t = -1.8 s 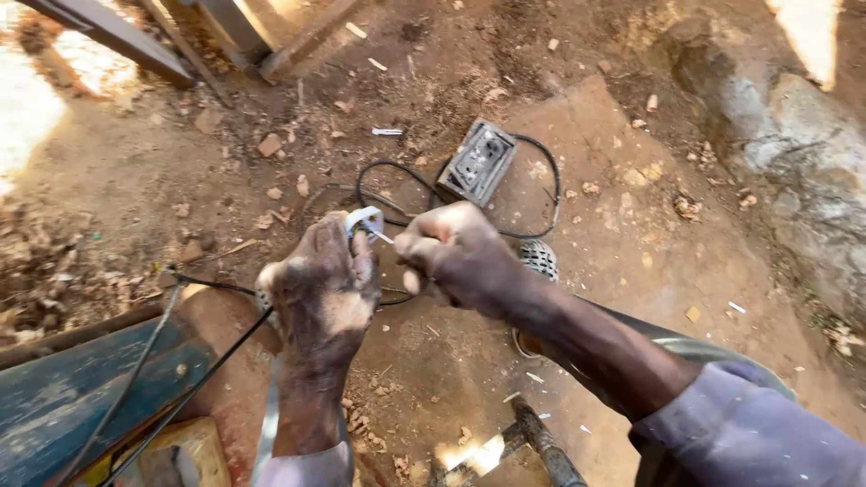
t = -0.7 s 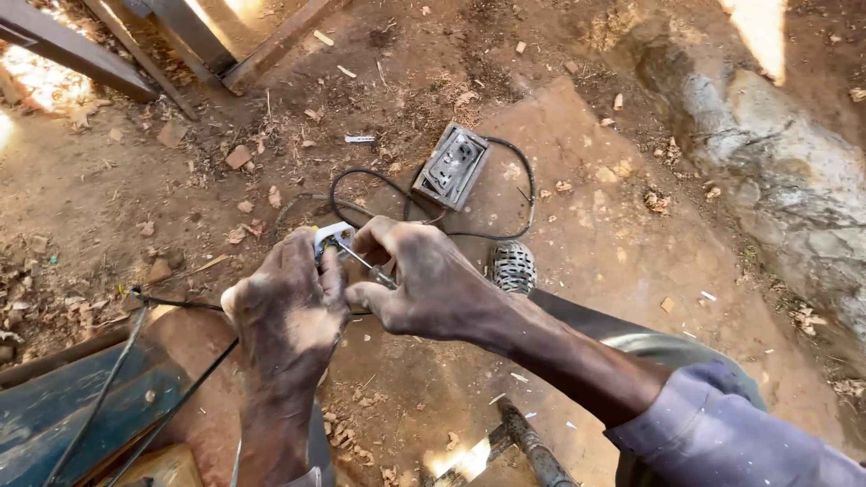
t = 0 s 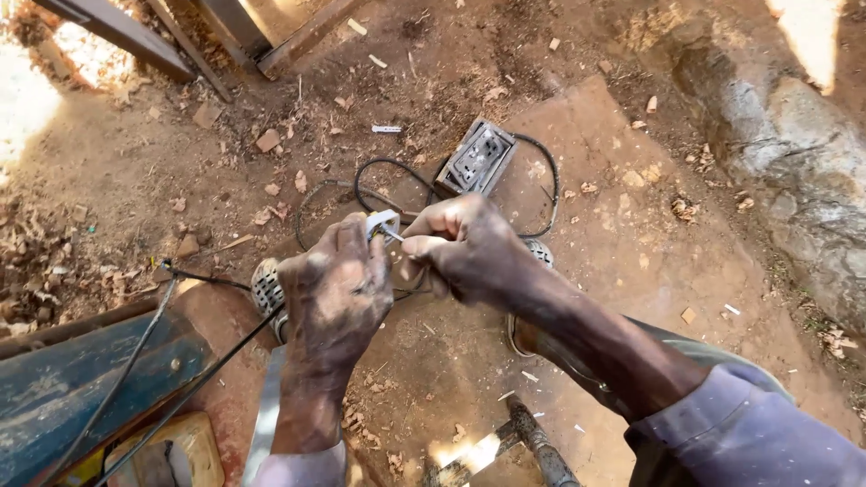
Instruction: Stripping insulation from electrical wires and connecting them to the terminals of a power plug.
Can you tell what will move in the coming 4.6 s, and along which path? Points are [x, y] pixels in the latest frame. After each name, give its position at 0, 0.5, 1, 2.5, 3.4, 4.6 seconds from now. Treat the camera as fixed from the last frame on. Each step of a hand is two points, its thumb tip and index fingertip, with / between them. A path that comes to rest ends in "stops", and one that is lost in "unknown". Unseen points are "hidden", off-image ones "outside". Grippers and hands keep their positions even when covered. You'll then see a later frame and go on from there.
white power plug: [384, 223] [380, 223] [367, 217] [384, 218] [358, 216] [338, 217]
small clear-handled screwdriver: [399, 238] [394, 239] [391, 232] [429, 194] [430, 197] [387, 231]
black power cable: [237, 348] [231, 356] [226, 359] [183, 406] [189, 395] [194, 376]
left hand: [378, 232]/[375, 227] [374, 237]/[362, 231] [354, 226]/[351, 221] [382, 244]/[382, 238] [363, 231]/[362, 239] [333, 238]/[337, 246]
right hand: [406, 250]/[405, 267] [399, 245]/[396, 264] [391, 248]/[400, 265] [410, 222]/[409, 209] [419, 218]/[404, 197] [394, 236]/[390, 230]

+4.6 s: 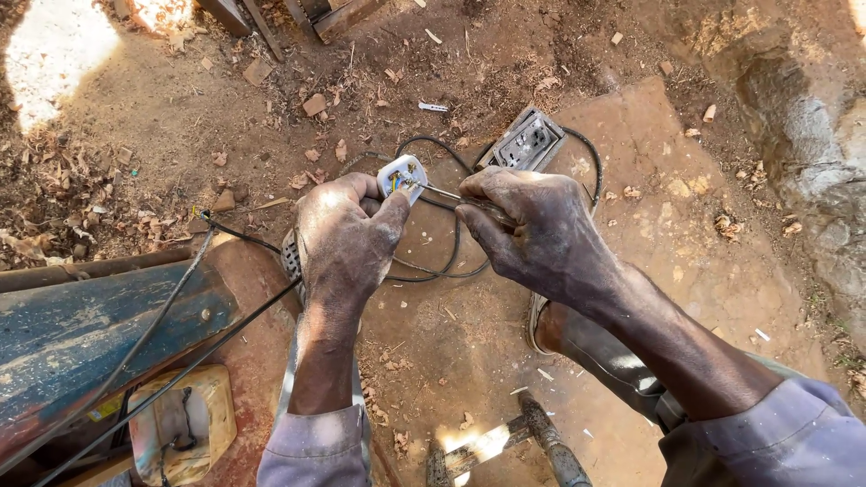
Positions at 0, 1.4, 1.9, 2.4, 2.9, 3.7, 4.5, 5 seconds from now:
white power plug: [402, 179] [406, 183] [407, 183] [411, 188] [410, 186] [414, 196] [408, 187] [430, 194]
small clear-handled screwdriver: [455, 198] [452, 200] [451, 200] [448, 207] [455, 212] [445, 218] [471, 168] [469, 168]
black power cable: [246, 321] [252, 325] [255, 325] [255, 319] [257, 316] [254, 320] [204, 402] [213, 396]
left hand: [394, 200]/[396, 209] [397, 202]/[399, 211] [398, 202]/[400, 212] [406, 207]/[401, 216] [405, 206]/[397, 218] [410, 218]/[396, 230] [404, 199]/[403, 215] [423, 207]/[424, 216]
right hand: [461, 203]/[458, 197] [459, 202]/[458, 197] [457, 206]/[458, 201] [458, 209]/[462, 221] [454, 219]/[469, 226] [456, 234]/[460, 254] [447, 179]/[451, 194] [456, 199]/[460, 195]

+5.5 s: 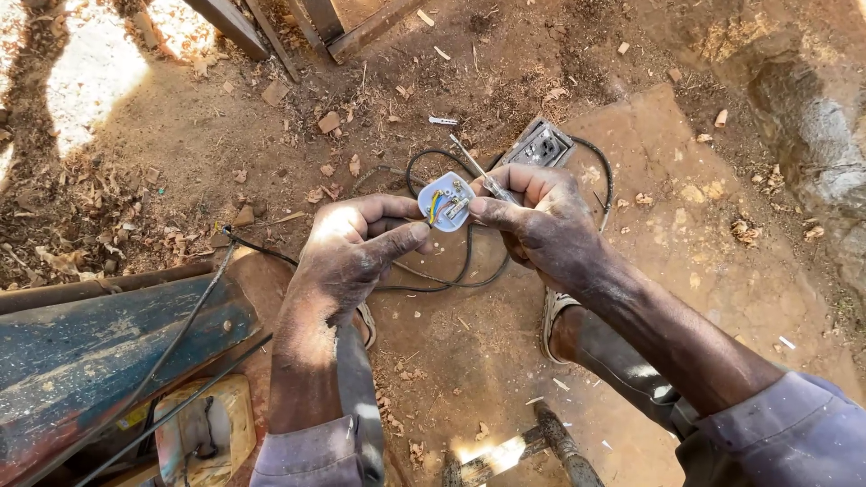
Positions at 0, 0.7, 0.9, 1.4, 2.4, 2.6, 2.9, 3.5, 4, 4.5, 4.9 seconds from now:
white power plug: [447, 202] [450, 205] [452, 206] [450, 208] [434, 222] [433, 223] [432, 223] [432, 223] [437, 224] [440, 227] [436, 218]
small clear-handled screwdriver: [484, 176] [489, 179] [492, 178] [491, 177] [473, 189] stops
black power cable: [230, 368] [245, 386] [246, 376] [242, 366] [222, 384] [221, 382] [219, 381] [227, 376] [231, 374] [229, 376] [222, 374]
left hand: [433, 221]/[430, 205] [419, 211]/[442, 189] [424, 217]/[444, 196] [425, 220]/[440, 191] [419, 213]/[443, 208] [411, 219]/[440, 230] [421, 213]/[440, 199] [417, 217]/[435, 207] [408, 221]/[432, 213] [417, 218]/[430, 220] [433, 227]/[430, 212]
right hand: [467, 202]/[474, 202] [470, 210]/[472, 212] [472, 211]/[474, 214] [475, 215]/[478, 213] [454, 223]/[459, 225] [450, 224]/[453, 222] [451, 224]/[453, 213] [451, 225]/[453, 215] [456, 226]/[456, 218] [458, 231]/[458, 223] [463, 225]/[458, 220]

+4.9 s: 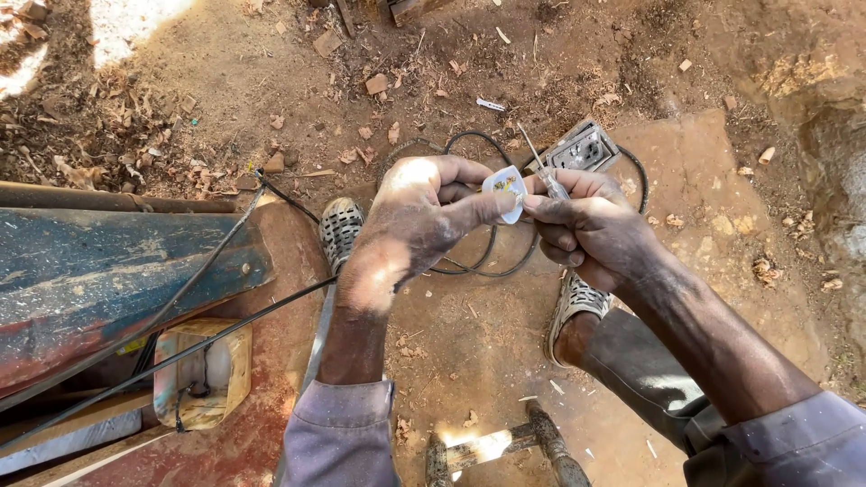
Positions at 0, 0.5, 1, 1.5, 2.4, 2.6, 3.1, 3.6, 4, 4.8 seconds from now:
white power plug: [505, 192] [505, 190] [503, 193] [503, 192] [504, 191] [505, 191] [507, 189] [498, 189] [504, 189] [501, 216]
small clear-handled screwdriver: [545, 173] [552, 169] [550, 170] [552, 170] [551, 168] [551, 166] [553, 162] [549, 165] [547, 163] [531, 185]
black power cable: [268, 308] [265, 323] [264, 329] [266, 326] [270, 309] [273, 302] [278, 292] [275, 314] [277, 327] [277, 328]
left hand: [508, 198]/[502, 184] [481, 213]/[492, 188] [479, 207]/[495, 188] [476, 208]/[494, 186] [482, 231]/[495, 198] [483, 231]/[498, 199] [476, 228]/[497, 193] [487, 225]/[493, 196] [481, 203]/[496, 186] [474, 209]/[491, 211]

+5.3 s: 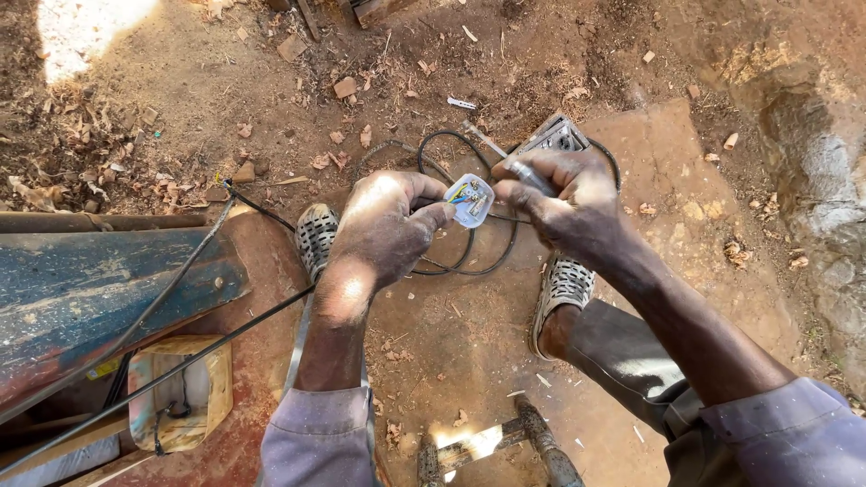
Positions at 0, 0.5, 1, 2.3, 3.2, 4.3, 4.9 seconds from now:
white power plug: [468, 200] [428, 167] [435, 170] [442, 175] [449, 173] [454, 175] [441, 171]
small clear-handled screwdriver: [510, 161] [469, 206] [470, 204] [477, 208] [466, 199] [485, 205] [477, 210]
black power cable: [253, 323] [239, 321] [244, 325] [258, 319] [267, 315] [271, 312] [257, 327]
left hand: [447, 212]/[456, 205] [412, 181]/[412, 171] [420, 189]/[416, 175] [432, 195]/[425, 180] [438, 193]/[429, 176] [445, 196]/[433, 179] [425, 187]/[417, 173]
right hand: [495, 179]/[492, 172] [477, 214]/[474, 217] [479, 208]/[478, 218] [463, 219]/[466, 196] [483, 206]/[494, 203] [477, 215]/[498, 220] [477, 215]/[488, 217]

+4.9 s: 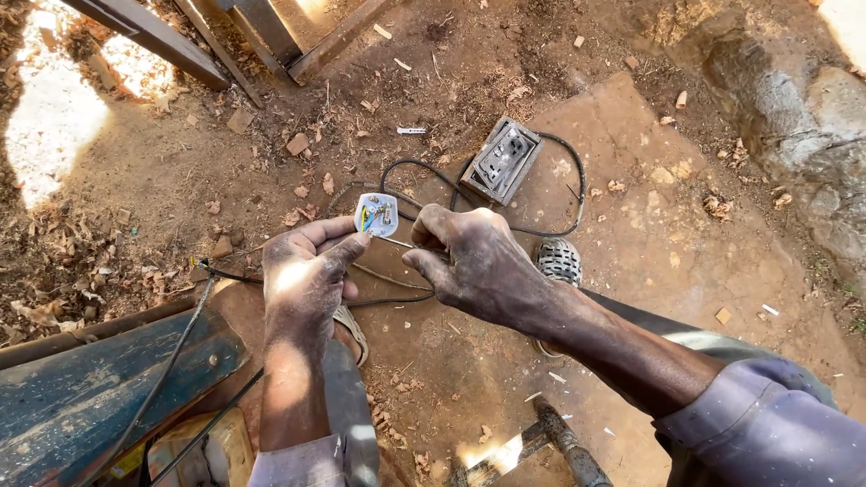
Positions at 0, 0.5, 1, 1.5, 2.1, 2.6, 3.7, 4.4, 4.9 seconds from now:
white power plug: [376, 214] [379, 214] [382, 215] [383, 215] [386, 215] [384, 215] [400, 219] [366, 237] [373, 239]
small clear-handled screwdriver: [410, 246] [410, 244] [403, 242] [411, 243] [420, 241] [423, 235] [401, 252] [483, 264] hidden
black power cable: [227, 406] [229, 404] [231, 396] [235, 395] [236, 395] [231, 409] [236, 407] [231, 381] [241, 385]
left hand: [363, 233]/[356, 220] [367, 235]/[360, 222] [369, 238]/[363, 221] [376, 239]/[369, 223] [381, 237]/[372, 226] [372, 237]/[365, 226] [395, 247]/[390, 234] [360, 263]/[367, 252] [358, 264]/[373, 255]
right hand: [411, 250]/[422, 250] [411, 244]/[422, 245] [416, 240]/[432, 261] [420, 247]/[425, 244] [415, 251]/[440, 240] [415, 234]/[424, 243] [406, 244]/[411, 251] [474, 279]/[474, 282] [467, 221]/[464, 247]

